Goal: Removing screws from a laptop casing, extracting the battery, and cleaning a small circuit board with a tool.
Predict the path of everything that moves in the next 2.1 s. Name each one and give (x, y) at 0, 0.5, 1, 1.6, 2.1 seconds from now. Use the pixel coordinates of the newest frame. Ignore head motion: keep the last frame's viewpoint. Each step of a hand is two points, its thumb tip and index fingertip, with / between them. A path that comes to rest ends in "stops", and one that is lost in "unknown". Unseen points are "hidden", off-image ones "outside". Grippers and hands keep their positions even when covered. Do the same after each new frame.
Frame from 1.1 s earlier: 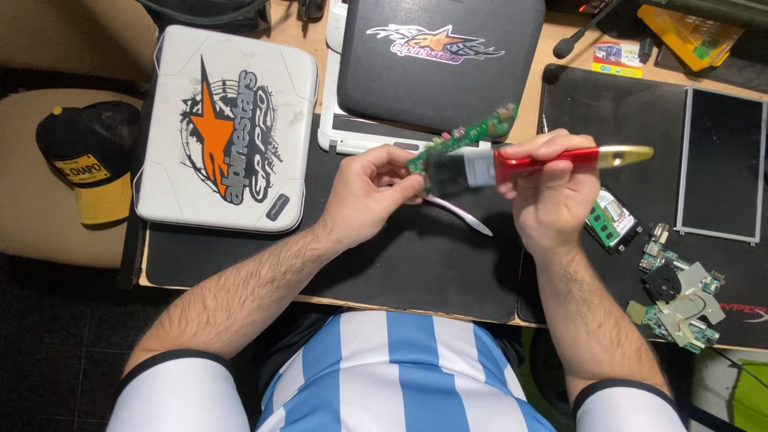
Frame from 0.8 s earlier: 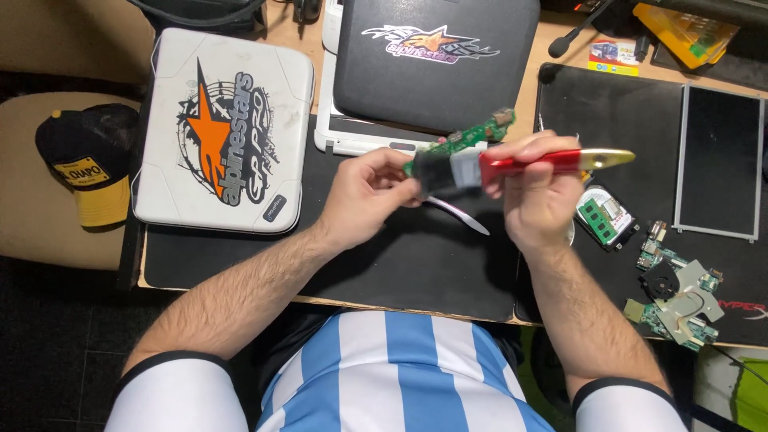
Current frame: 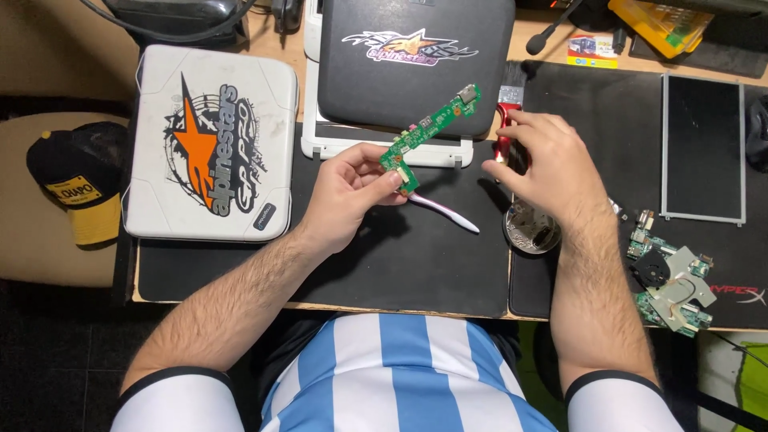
narrow green circuit board: (427, 128) (463, 178) (453, 180) (435, 187) (428, 200)
left hand: (399, 175)/(402, 159) (409, 187)/(421, 187) (397, 181)/(403, 139) (428, 214)/(431, 179) (428, 221)/(419, 193)
right hand: (492, 162)/(500, 134) (477, 171)/(470, 157) (465, 181)/(469, 151) (444, 181)/(442, 164) (434, 192)/(436, 164)

